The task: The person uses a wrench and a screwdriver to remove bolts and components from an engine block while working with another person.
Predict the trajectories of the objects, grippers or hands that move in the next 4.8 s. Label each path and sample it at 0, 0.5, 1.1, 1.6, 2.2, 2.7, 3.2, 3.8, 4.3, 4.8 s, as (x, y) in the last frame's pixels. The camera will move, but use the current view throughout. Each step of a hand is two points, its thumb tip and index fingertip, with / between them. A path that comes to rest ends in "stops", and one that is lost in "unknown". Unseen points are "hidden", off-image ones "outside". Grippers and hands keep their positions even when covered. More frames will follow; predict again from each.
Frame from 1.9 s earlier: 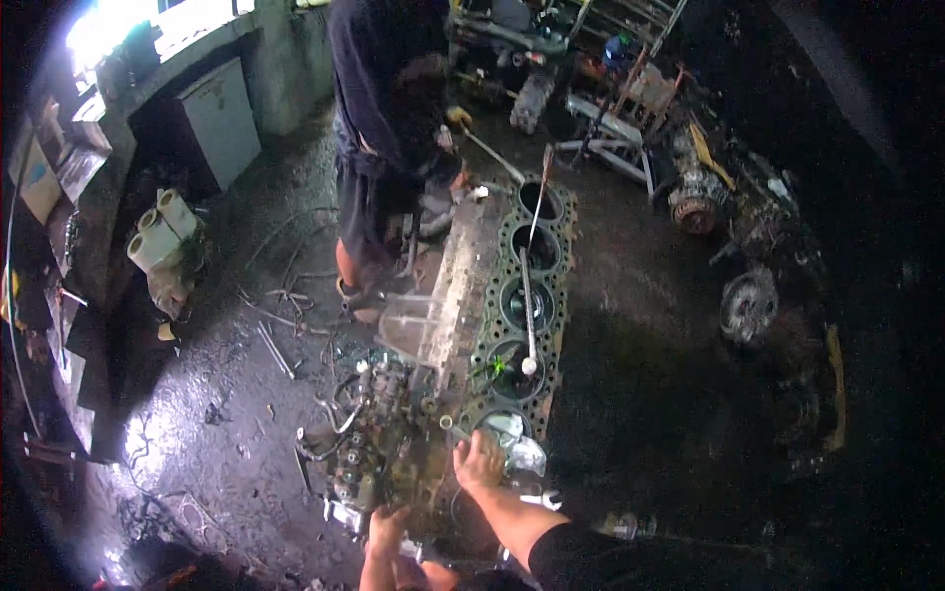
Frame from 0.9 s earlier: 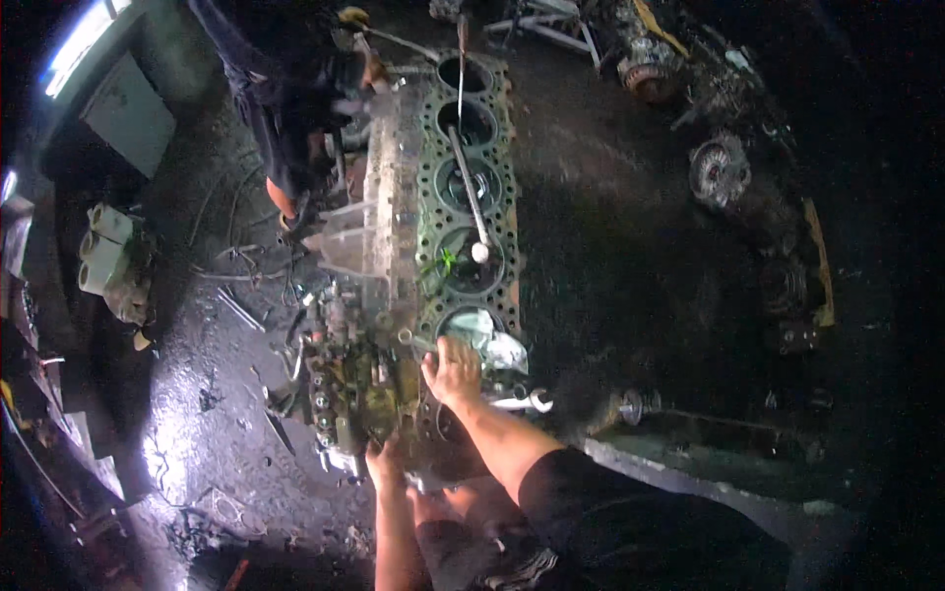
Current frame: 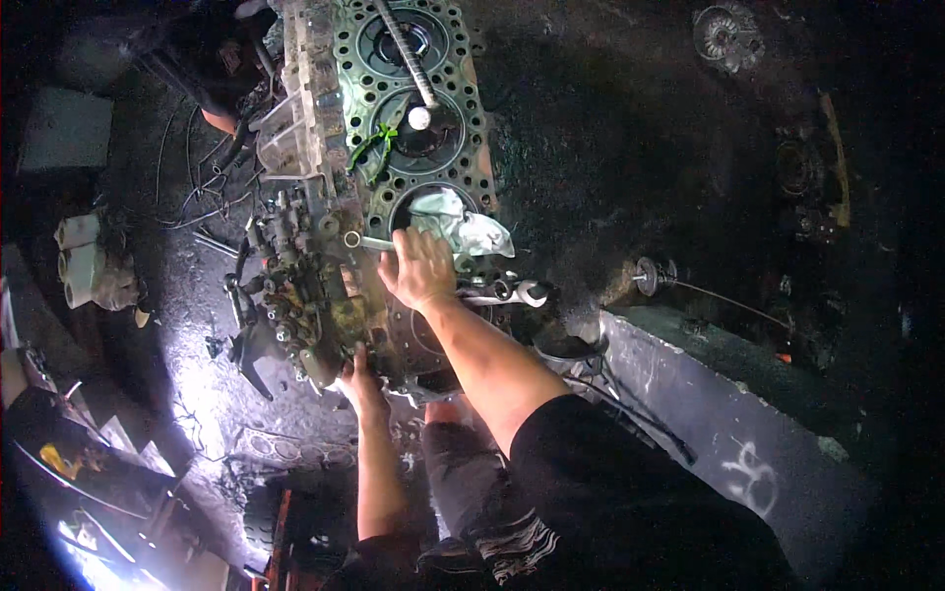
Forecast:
silver combination wrench: (385, 245) (383, 247) (382, 246) (382, 245) (388, 245) (395, 211) (401, 211) (396, 286) (453, 341) (452, 382)
slim silver wrench: hidden hidden hidden hidden hidden hidden hidden (360, 330) (413, 381) (461, 412)
left hand: (365, 346)/(360, 344) (359, 353)/(362, 360) (355, 353)/(359, 355) (363, 348)/(360, 345) (356, 359)/(360, 362) (350, 400)/(352, 407) (344, 402)/(343, 400) (387, 341)/(372, 330) (442, 390)/(439, 364) (467, 420)/(463, 404)
right hand: (388, 255)/(401, 241) (386, 256)/(400, 244) (385, 255)/(399, 246) (385, 256)/(400, 246) (387, 253)/(407, 220) (401, 226)/(431, 179) (409, 227)/(433, 178) (396, 295)/(395, 278) (446, 359)/(437, 340) (461, 394)/(444, 386)

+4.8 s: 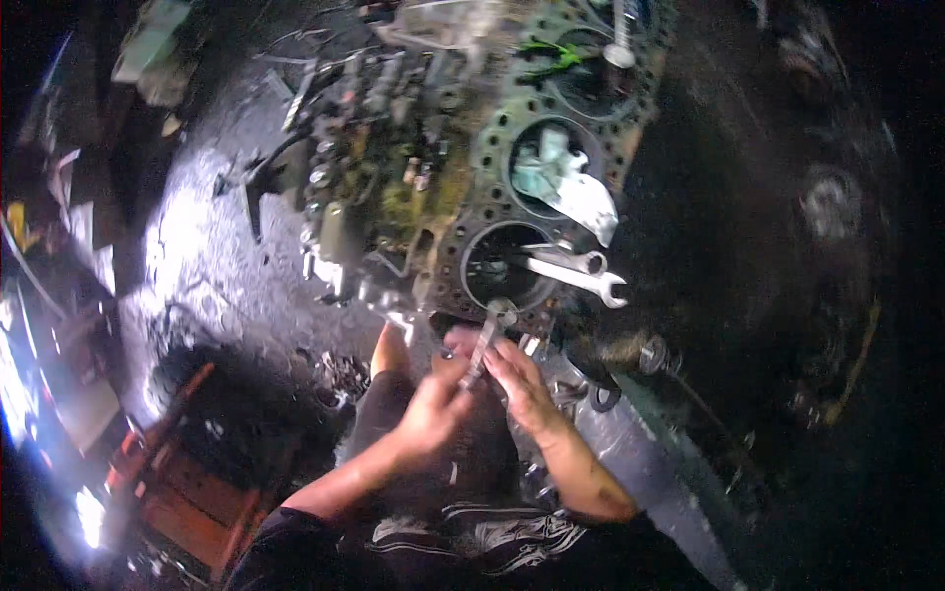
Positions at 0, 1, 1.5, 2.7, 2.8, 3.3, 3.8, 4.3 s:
silver combination wrench: (489, 334) (428, 333) (384, 342) (507, 385) (535, 385) (564, 378) (574, 343) (587, 350)
slim silver wrench: (467, 377) (390, 359) (364, 348) (461, 381) (484, 374) (517, 352) (543, 312) (548, 321)
large open-ended wrench: (573, 276) (573, 276) (573, 276) (573, 276) (573, 276) (573, 276) (573, 276) (574, 301)
left hand: (469, 389)/(472, 369) (375, 381)/(376, 370) (355, 373)/(360, 350) (429, 394)/(431, 380) (446, 383)/(442, 372) (465, 343)/(461, 341) (509, 268)/(495, 231) (517, 277)/(520, 245)
right hand: (496, 353)/(473, 335) (402, 337)/(409, 334) (370, 346)/(354, 356) (498, 368)/(503, 374) (524, 371)/(526, 372) (558, 358)/(557, 356) (559, 329)/(562, 322) (579, 333)/(572, 329)

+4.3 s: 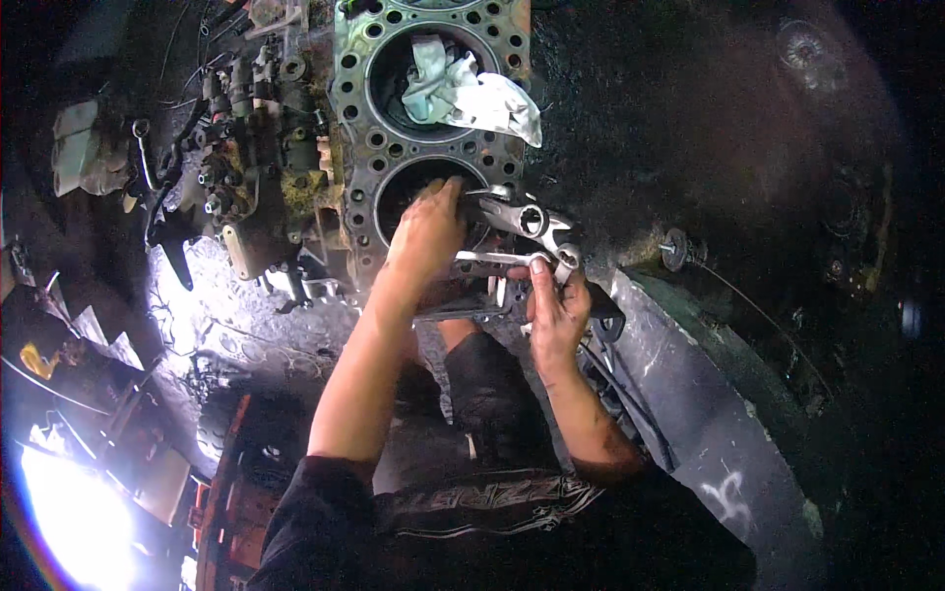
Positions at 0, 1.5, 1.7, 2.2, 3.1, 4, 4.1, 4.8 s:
silver combination wrench: (558, 281) (463, 358) (414, 349) (354, 331) (460, 334) (338, 434) (334, 415) (394, 385)
slim silver wrench: (499, 259) (405, 317) (331, 325) (258, 269) hidden hidden hidden hidden
left hand: (459, 216)/(452, 179) (380, 336)/(371, 306) (298, 343)/(303, 336) (257, 298)/(271, 295) (437, 385)/(434, 358) (368, 474)/(375, 451) (340, 457)/(343, 437) (288, 477)/(288, 469)
right hand: (541, 263)/(533, 260) (439, 319)/(446, 321) (380, 316)/(398, 311) (343, 350)/(352, 324) (457, 330)/(444, 324) (332, 448)/(340, 445) (321, 424)/(337, 416) (382, 400)/(395, 381)

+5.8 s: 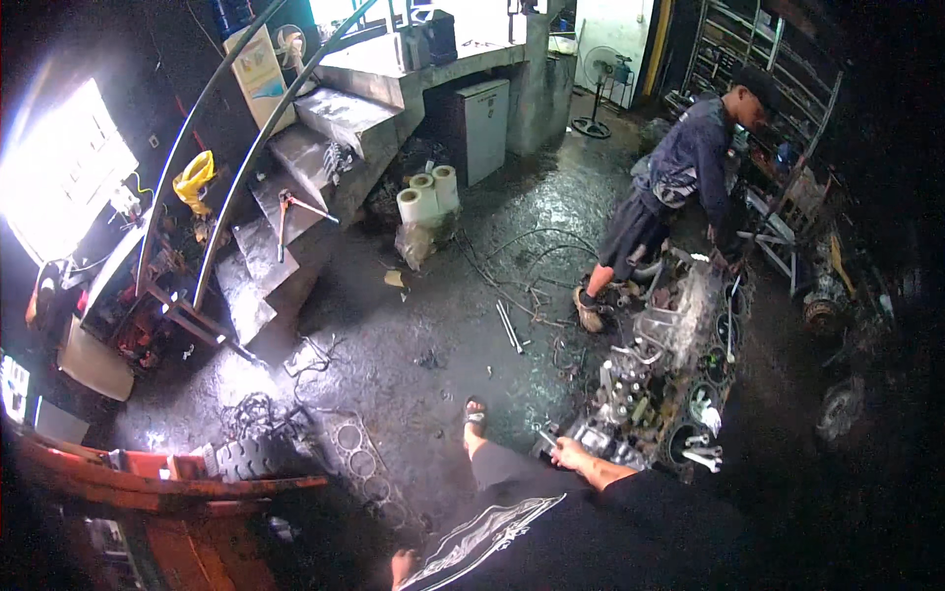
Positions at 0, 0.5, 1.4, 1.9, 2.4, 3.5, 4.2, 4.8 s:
silver combination wrench: (557, 443) (507, 260) (550, 160) (563, 129) (554, 201) (485, 204) (436, 403) (603, 388)
thin steel wrench: hidden hidden hidden hidden hidden (525, 194) (439, 395) (566, 476)
left hand: (411, 548)/(415, 551) (374, 417)/(373, 420) (478, 103)/(477, 104) (479, 51)/(473, 52) (631, 41)/(639, 40) (521, 183)/(518, 187) (447, 366)/(440, 373) (591, 388)/(578, 387)
right hand: (551, 450)/(550, 447) (497, 271)/(501, 271) (561, 227)/(562, 232) (560, 132)/(560, 134) (549, 199)/(549, 204) (496, 192)/(496, 201) (473, 381)/(473, 382) (564, 471)/(557, 476)

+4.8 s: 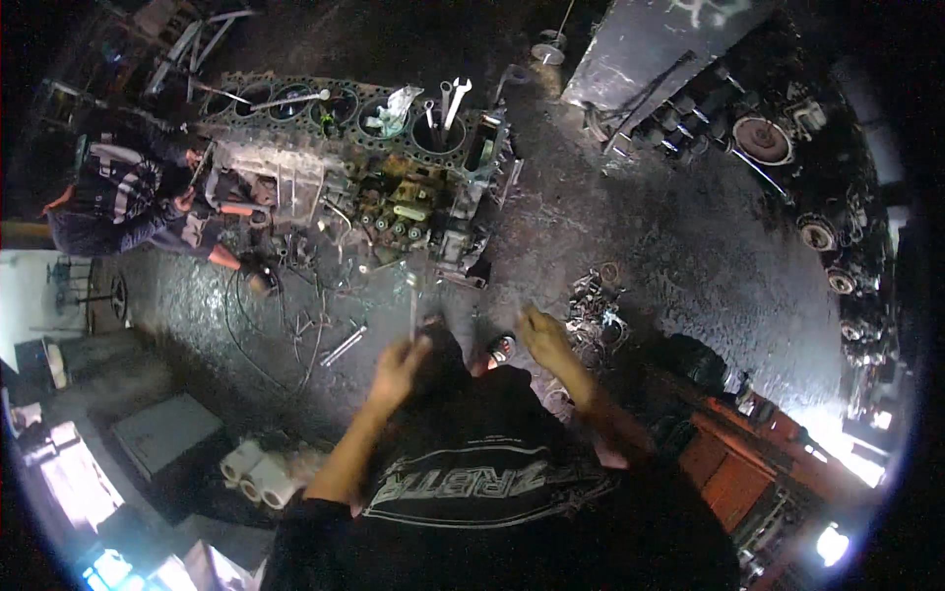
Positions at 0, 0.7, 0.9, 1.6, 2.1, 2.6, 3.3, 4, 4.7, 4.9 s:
silver combination wrench: (412, 318) (395, 327) (432, 337) (436, 301) (510, 242) (531, 227) (515, 231) (516, 233) (473, 120) (468, 124)
thin steel wrench: (523, 310) (442, 214) (436, 215) (447, 215) (464, 214) (452, 210) (454, 216) (460, 221) (463, 235) (459, 231)
medium combination wrench: (431, 120) (431, 120) (431, 120) (431, 120) (431, 120) (431, 120) (431, 120) (431, 120) (437, 135) (439, 139)
left hand: (420, 340)/(420, 348) (404, 335)/(416, 347) (445, 347)/(459, 359) (442, 313)/(448, 316) (515, 253)/(522, 254) (513, 224)/(521, 222) (521, 225)/(520, 225) (524, 237)/(524, 234) (442, 120)/(423, 129) (441, 135)/(429, 145)
right hand: (519, 319)/(524, 319) (453, 221)/(445, 215) (452, 221)/(439, 212) (454, 219)/(449, 215) (462, 204)/(470, 222) (457, 205)/(464, 218) (460, 218)/(466, 224) (469, 221)/(468, 229) (464, 241)/(458, 243) (468, 251)/(457, 253)

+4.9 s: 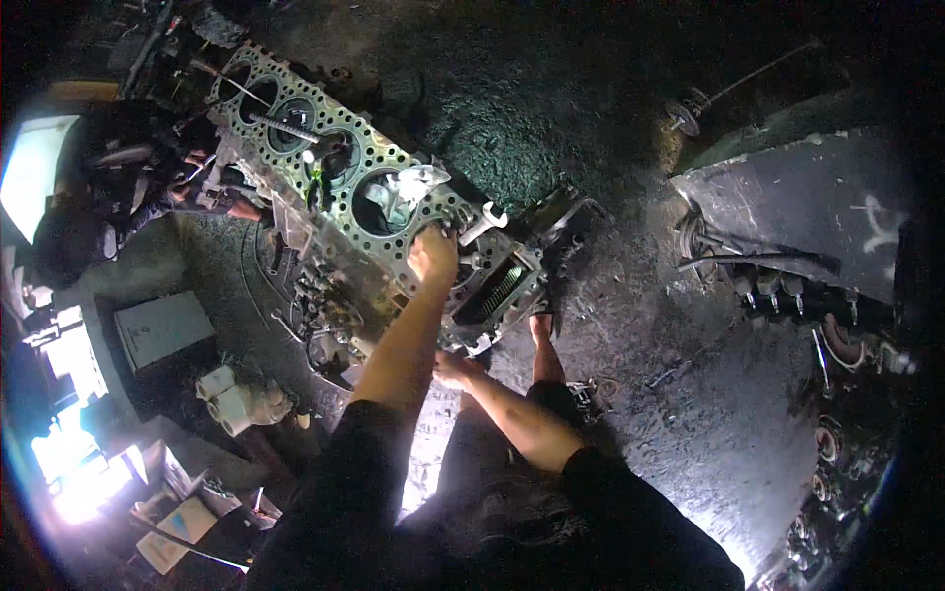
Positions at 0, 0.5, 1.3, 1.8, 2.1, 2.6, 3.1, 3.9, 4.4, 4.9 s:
silver combination wrench: (486, 242) (462, 245) stops
thin steel wrench: (427, 340) (421, 327) (424, 333) (418, 331) (419, 327) (431, 325) (432, 328) (428, 329) (430, 321) (413, 323)
medium combination wrench: (444, 236) (293, 234) (455, 412) (471, 376) (480, 373) (479, 373) (479, 378) (471, 378) (479, 374) (470, 369)
left hand: (454, 226)/(435, 229) (317, 232)/(327, 224) (452, 409)/(457, 403) (469, 371)/(481, 369) (469, 364)/(484, 363) (460, 359)/(486, 369) (452, 358)/(488, 358) (460, 362)/(490, 357) (452, 361)/(489, 361) (449, 355)/(489, 351)
right hand: (426, 365)/(417, 355) (431, 342)/(433, 339) (437, 353)/(420, 330) (426, 342)/(426, 322) (428, 346)/(430, 329) (494, 394)/(500, 387) (490, 385)/(489, 380) (475, 384)/(480, 372) (493, 381)/(500, 368) (495, 400)/(513, 396)

